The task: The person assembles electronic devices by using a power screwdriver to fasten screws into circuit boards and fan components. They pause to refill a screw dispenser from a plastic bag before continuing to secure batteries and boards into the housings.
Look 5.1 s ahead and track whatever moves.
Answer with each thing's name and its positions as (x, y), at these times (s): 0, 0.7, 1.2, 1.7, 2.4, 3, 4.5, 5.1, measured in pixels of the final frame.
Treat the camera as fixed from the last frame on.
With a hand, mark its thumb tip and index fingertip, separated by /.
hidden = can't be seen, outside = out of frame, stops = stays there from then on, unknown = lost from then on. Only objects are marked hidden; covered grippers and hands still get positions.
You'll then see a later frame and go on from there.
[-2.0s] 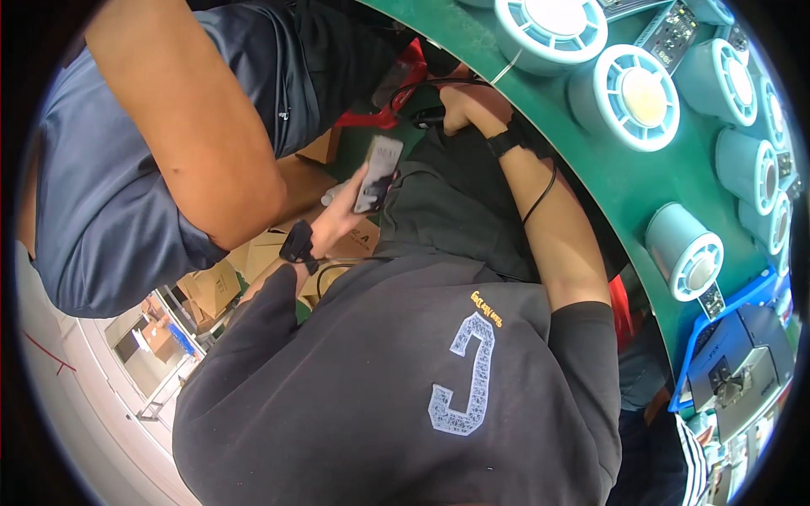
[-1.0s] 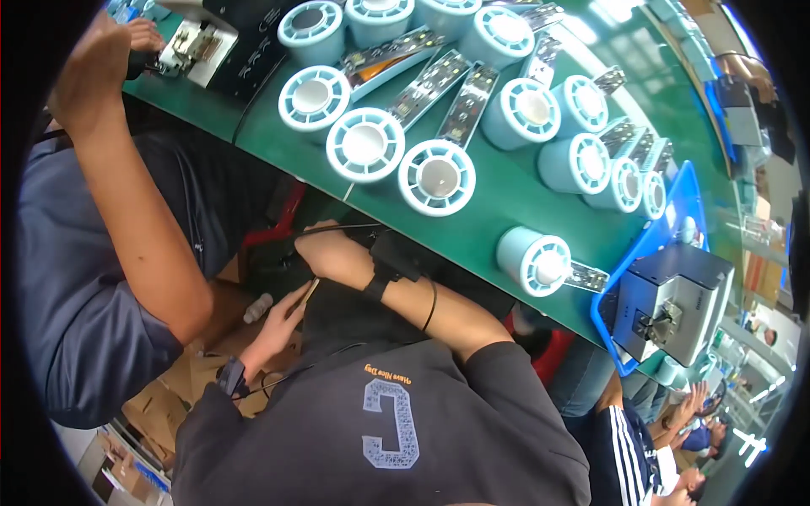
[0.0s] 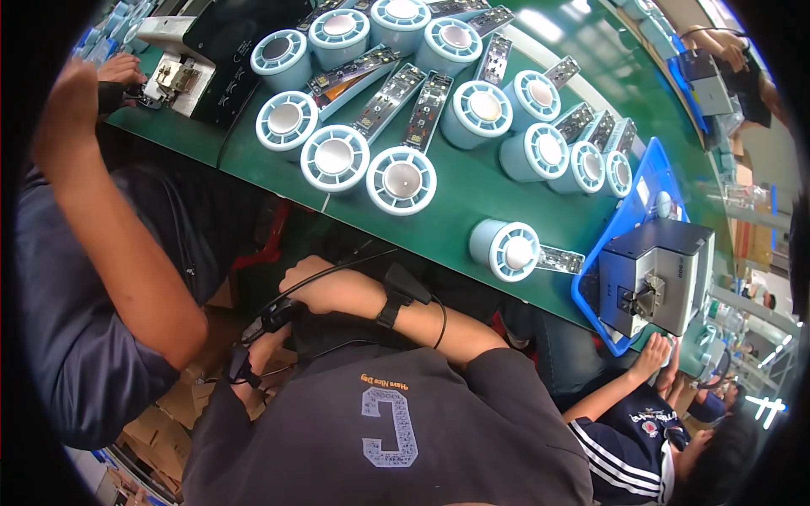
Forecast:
black electric screwdriver: (281, 314) (274, 293) (265, 304) (259, 304) (256, 308) (259, 303) (308, 334) (644, 361)
left hand: (285, 313)/(287, 305) (293, 331)/(295, 303) (295, 325)/(293, 296) (291, 312)/(287, 293) (284, 313)/(282, 295) (298, 307)/(297, 287) (330, 294)/(332, 292) (502, 248)/(541, 235)
right hand: (314, 298)/(302, 293) (304, 279)/(291, 277) (290, 292)/(280, 288) (284, 294)/(272, 291) (281, 297)/(269, 293) (283, 294)/(271, 289) (334, 337)/(319, 323) (631, 413)/(665, 359)

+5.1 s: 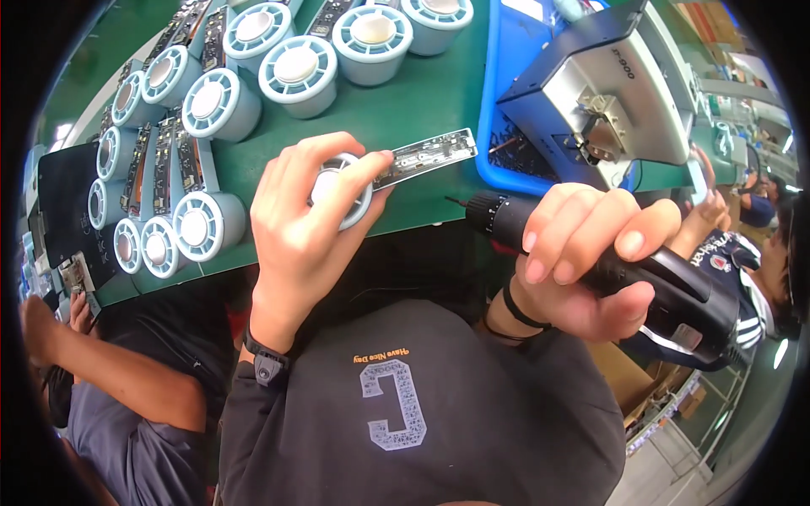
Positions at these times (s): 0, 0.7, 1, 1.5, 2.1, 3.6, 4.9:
black electric screwdriver: (607, 266) (543, 360) (608, 287) (556, 326) (734, 254) (560, 188) (510, 151)
light blue handheld fan with exposed circuit board: (371, 178) (328, 168) (305, 138) (288, 135) stops
light blue handheld fan with exposed circuit board: (438, 15) (438, 15) (438, 15) outside (391, 215) (339, 214) (341, 208)
left hand: (369, 186)/(383, 150) (331, 174)/(338, 141) (325, 159)/(353, 118) (460, 44)/(481, 10) (360, 256)/(391, 245) (360, 222)/(348, 193) (363, 223)/(359, 181)
right hand: (609, 365)/(651, 251) (660, 436)/(742, 314) (604, 358)/(706, 213) (493, 324)/(595, 267) unknown

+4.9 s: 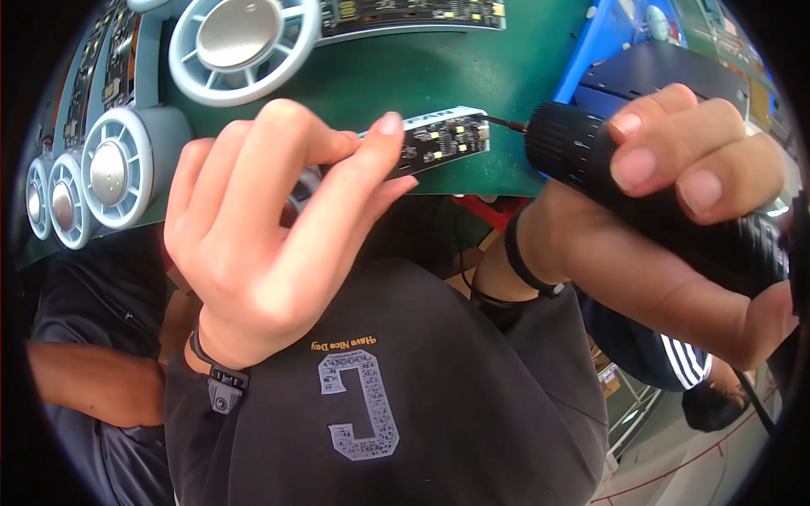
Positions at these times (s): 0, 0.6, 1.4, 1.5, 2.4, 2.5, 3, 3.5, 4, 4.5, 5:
black electric screwdriver: (658, 196) (741, 265) (660, 287) (653, 282) (647, 273) (670, 300) (732, 245) (665, 319) (660, 266) (660, 261) (647, 228)
light blue handheld fan with exposed circuit board: (354, 158) (390, 165) (341, 163) (340, 164) (360, 154) (355, 154) (397, 144) (399, 166) (437, 184) (487, 200) (374, 172)
left hand: (366, 178)/(390, 123) (370, 164)/(400, 124) (345, 170)/(359, 125) (348, 166)/(359, 130) (355, 167)/(368, 133) (352, 162)/(368, 129) (380, 143)/(420, 117) (412, 160)/(394, 75) (431, 171)/(443, 107) (468, 178)/(496, 134) (398, 166)/(387, 94)

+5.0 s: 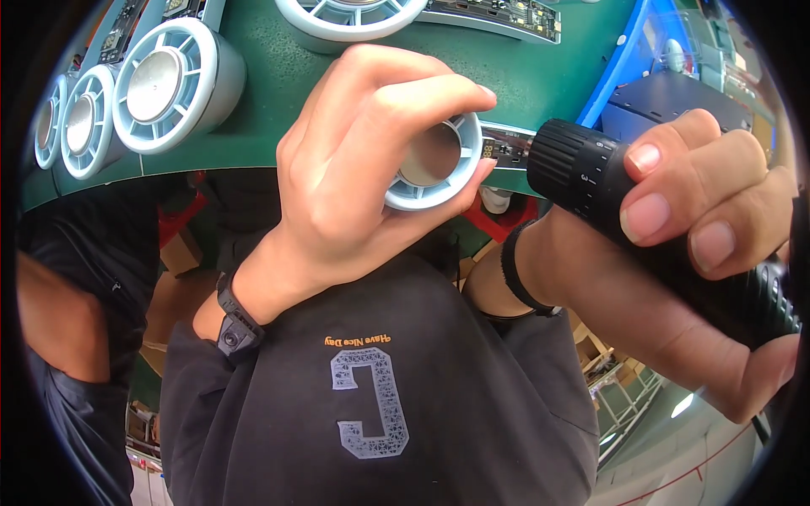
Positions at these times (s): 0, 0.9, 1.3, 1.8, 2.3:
black electric screwdriver: (664, 221) (730, 267) (696, 317) (636, 286) (665, 312)
light blue handheld fan with exposed circuit board: (456, 152) (424, 128) (490, 137) (454, 158) (463, 159)
left hand: (449, 157)/(473, 89) (435, 133)/(436, 64) (486, 147)/(517, 80) (446, 165)/(474, 110) (459, 169)/(498, 118)
right hand: (763, 323)/(751, 206) (777, 309)/(767, 244) (746, 390)/(759, 326) (731, 390)/(746, 289) (755, 415)/(790, 307)

